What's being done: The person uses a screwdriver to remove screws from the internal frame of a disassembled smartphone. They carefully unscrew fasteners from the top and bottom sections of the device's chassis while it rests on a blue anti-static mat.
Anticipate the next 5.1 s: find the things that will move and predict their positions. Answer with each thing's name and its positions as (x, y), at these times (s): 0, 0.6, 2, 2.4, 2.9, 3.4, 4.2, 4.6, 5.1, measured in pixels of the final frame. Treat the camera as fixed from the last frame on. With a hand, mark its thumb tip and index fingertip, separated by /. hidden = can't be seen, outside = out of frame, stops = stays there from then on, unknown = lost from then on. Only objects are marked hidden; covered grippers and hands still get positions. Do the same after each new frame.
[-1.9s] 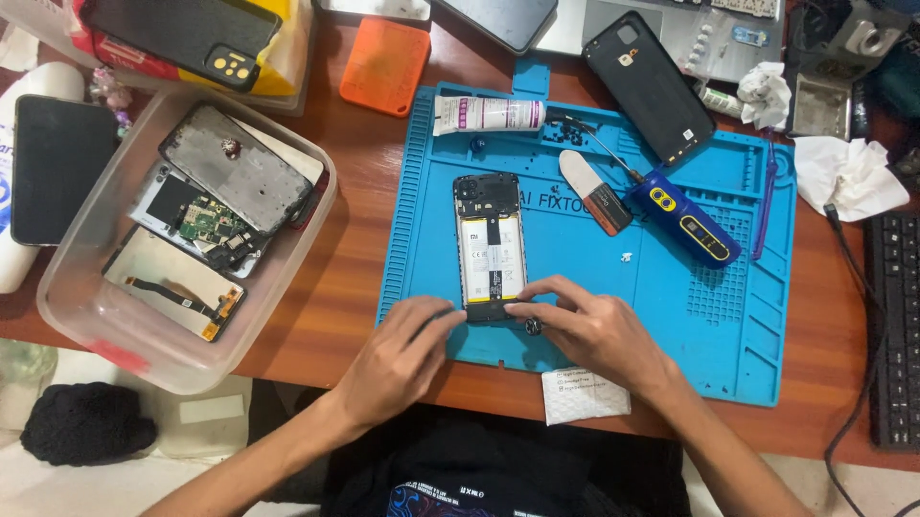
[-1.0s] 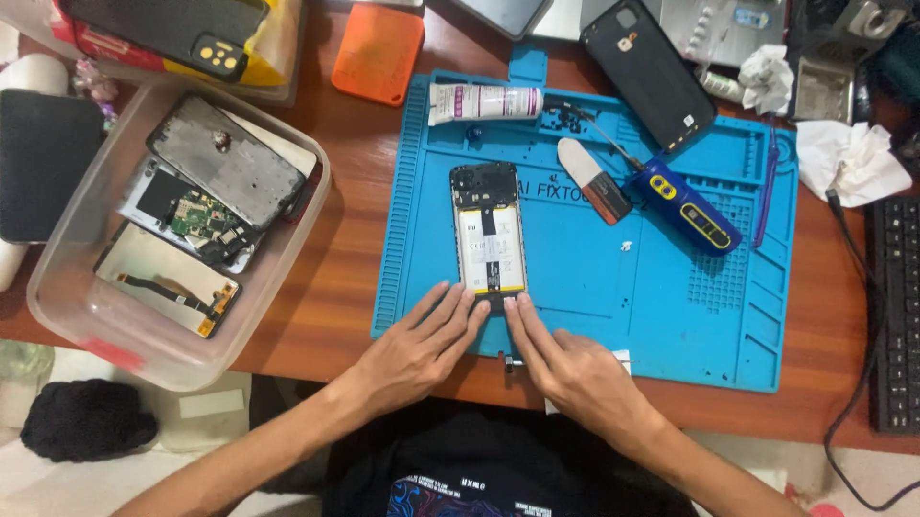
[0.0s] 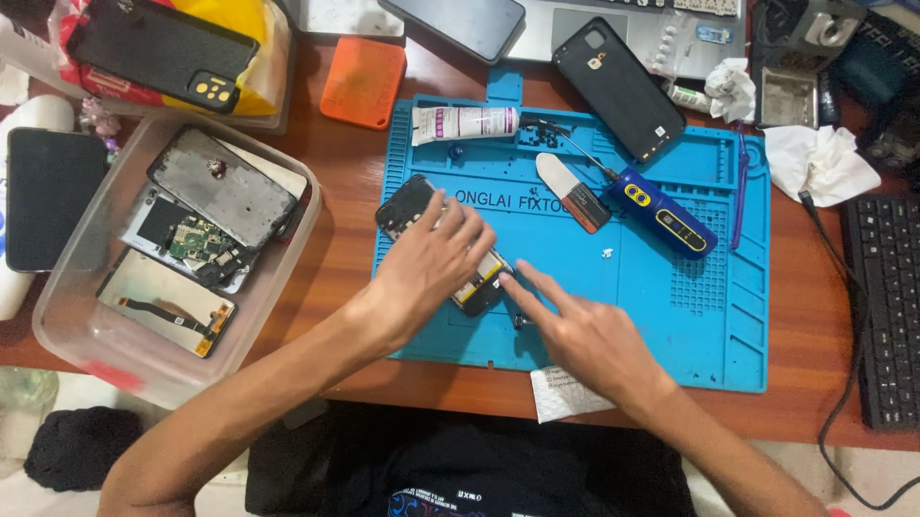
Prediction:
slim dark precision screwdriver: (520, 319) (570, 233) (604, 171) (601, 170) (606, 174) (569, 200) (553, 219) (536, 228) (539, 227)
left hand: (425, 272)/(479, 233) (443, 286)/(484, 225) (494, 266)/(506, 249) (502, 257)/(507, 247) (502, 235)/(510, 221) (499, 236)/(507, 227) (483, 241)/(499, 227) (491, 253)/(502, 240) (497, 249)/(499, 245)
right hand: (550, 312)/(505, 282) (572, 245)/(564, 225) (600, 172)/(613, 157) (608, 163)/(618, 151) (604, 172)/(612, 158) (580, 198)/(590, 185) (558, 224)/(601, 189) (547, 231)/(577, 197) (549, 230)/(588, 198)

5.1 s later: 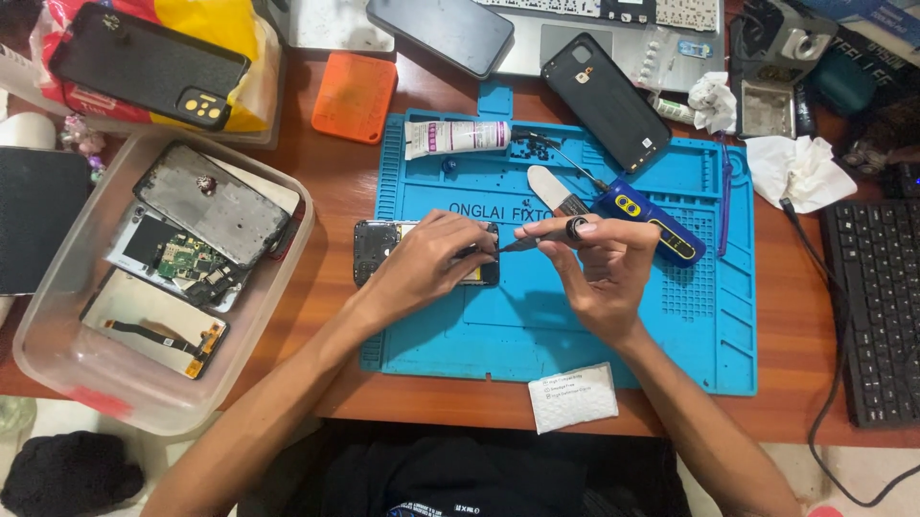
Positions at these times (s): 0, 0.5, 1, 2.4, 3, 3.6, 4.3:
slim dark precision screwdriver: (535, 240) (539, 239) (525, 246) (514, 245) (577, 180) stops
left hand: (491, 261)/(493, 257) (488, 257)/(489, 253) (488, 289)/(483, 278) (490, 285)/(482, 280) (491, 278)/(494, 261) (491, 273)/(492, 262) (490, 271)/(489, 266)
right hand: (544, 242)/(583, 211) (541, 242)/(599, 216) (538, 239)/(541, 222) (514, 250)/(535, 232) (592, 179)/(606, 162) (586, 181)/(603, 168) (588, 184)/(603, 169)

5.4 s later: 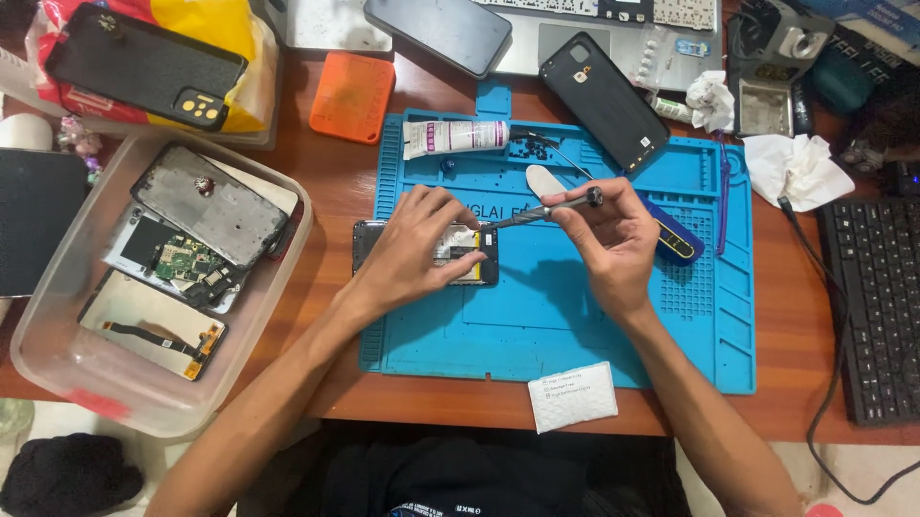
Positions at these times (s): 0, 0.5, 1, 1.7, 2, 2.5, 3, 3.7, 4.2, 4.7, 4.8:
slim dark precision screwdriver: (538, 214) (536, 214) (532, 217) (535, 227) (537, 233) (508, 248) (509, 236) (523, 236) (527, 238) (509, 247) (508, 247)
left hand: (478, 257)/(477, 228) (465, 242)/(462, 240) (466, 243)/(466, 238) (470, 237)/(471, 236) (468, 226)/(471, 217) (450, 207)/(457, 206) (449, 212)/(451, 211) (476, 261)/(474, 256) (481, 257)/(478, 256) (432, 235)/(463, 208) (431, 234)/(461, 209)
right hand: (554, 210)/(570, 197) (551, 212)/(565, 198) (546, 217)/(558, 205) (543, 226)/(567, 214) (543, 236)/(583, 208) (508, 251)/(531, 238) (518, 238)/(537, 216) (538, 235)/(574, 211) (543, 237)/(574, 225) (517, 252)/(530, 238) (516, 252)/(529, 238)

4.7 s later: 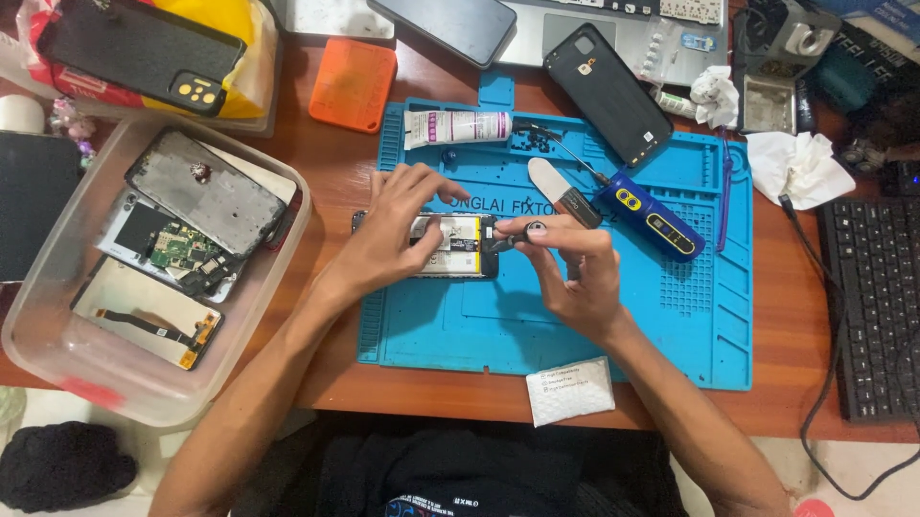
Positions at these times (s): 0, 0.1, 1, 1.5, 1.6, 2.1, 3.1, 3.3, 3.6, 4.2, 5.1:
slim dark precision screwdriver: (512, 240) (511, 240) (505, 236) (507, 234) (519, 219) (530, 213) (540, 219) (541, 219) (542, 218) (512, 260) (508, 268)
left hand: (433, 226)/(465, 200) (432, 225)/(463, 201) (431, 220)/(459, 215) (435, 223)/(460, 221) (438, 223)/(461, 221) (466, 236)/(470, 226) (473, 231)/(474, 229) (473, 230)/(474, 229) (475, 230)/(476, 227) (446, 191)/(451, 181) (443, 237)/(444, 230)
right hand: (520, 245)/(534, 231) (519, 244)/(532, 231) (504, 245)/(521, 225) (513, 240)/(536, 216) (528, 223)/(555, 201) (551, 215)/(592, 193) (561, 222)/(613, 209) (563, 223)/(616, 211) (559, 222)/(616, 213) (520, 262)/(541, 247) (508, 275)/(535, 259)

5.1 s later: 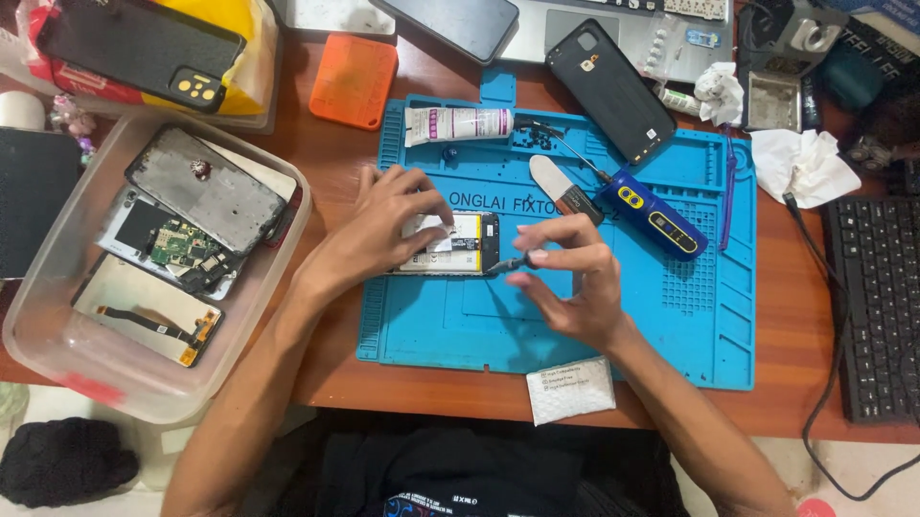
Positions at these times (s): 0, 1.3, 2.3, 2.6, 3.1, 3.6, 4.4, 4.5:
slim dark precision screwdriver: (509, 266) (512, 266) (503, 263) (504, 263) (521, 244) (528, 208) (501, 197) (512, 192)
left hand: (444, 234)/(444, 227) (466, 238)/(467, 233) (458, 234)/(462, 229) (461, 233)/(465, 227) (458, 230)/(467, 226) (456, 229)/(466, 226) (459, 227)/(466, 219) (460, 224)/(466, 213)
right hand: (509, 273)/(536, 257) (512, 270)/(531, 260) (494, 277)/(519, 258) (496, 272)/(515, 258) (523, 250)/(547, 227) (541, 212)/(577, 184) (502, 199)/(526, 173) (518, 191)/(547, 164)

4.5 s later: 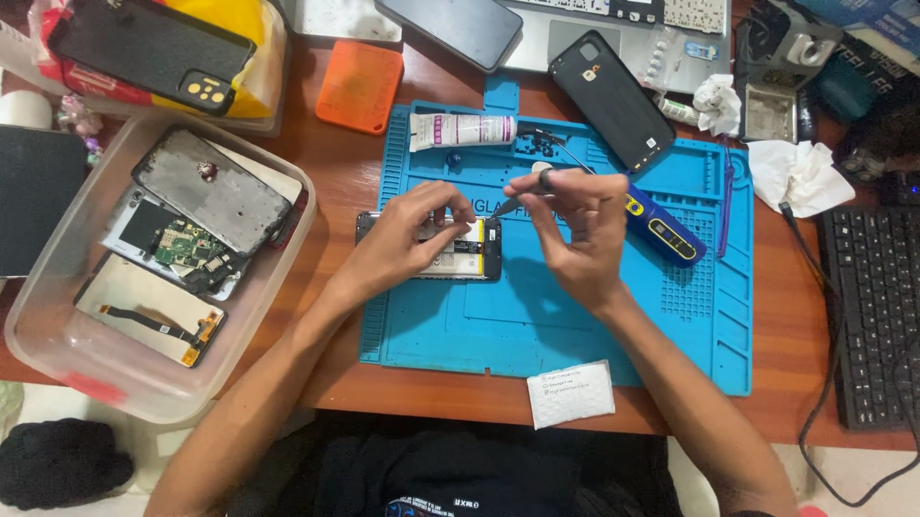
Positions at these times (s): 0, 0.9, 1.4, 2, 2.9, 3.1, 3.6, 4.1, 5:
slim dark precision screwdriver: (517, 198) (552, 217) (551, 232) (549, 214) (506, 208) (502, 206) (503, 210) (508, 206) (521, 205)
left hand: (465, 229)/(471, 219) (477, 237)/(479, 226) (478, 242)/(479, 226) (477, 239)/(480, 192) (468, 217)/(473, 191) (464, 219)/(477, 199) (469, 225)/(483, 215) (470, 228)/(482, 220) (472, 225)/(486, 212)
right hand: (523, 198)/(552, 172) (575, 215)/(641, 209) (566, 240)/(633, 243) (570, 220)/(629, 215) (504, 205)/(526, 193) (508, 203)/(518, 184) (508, 211)/(522, 197) (512, 205)/(519, 191) (540, 205)/(580, 178)

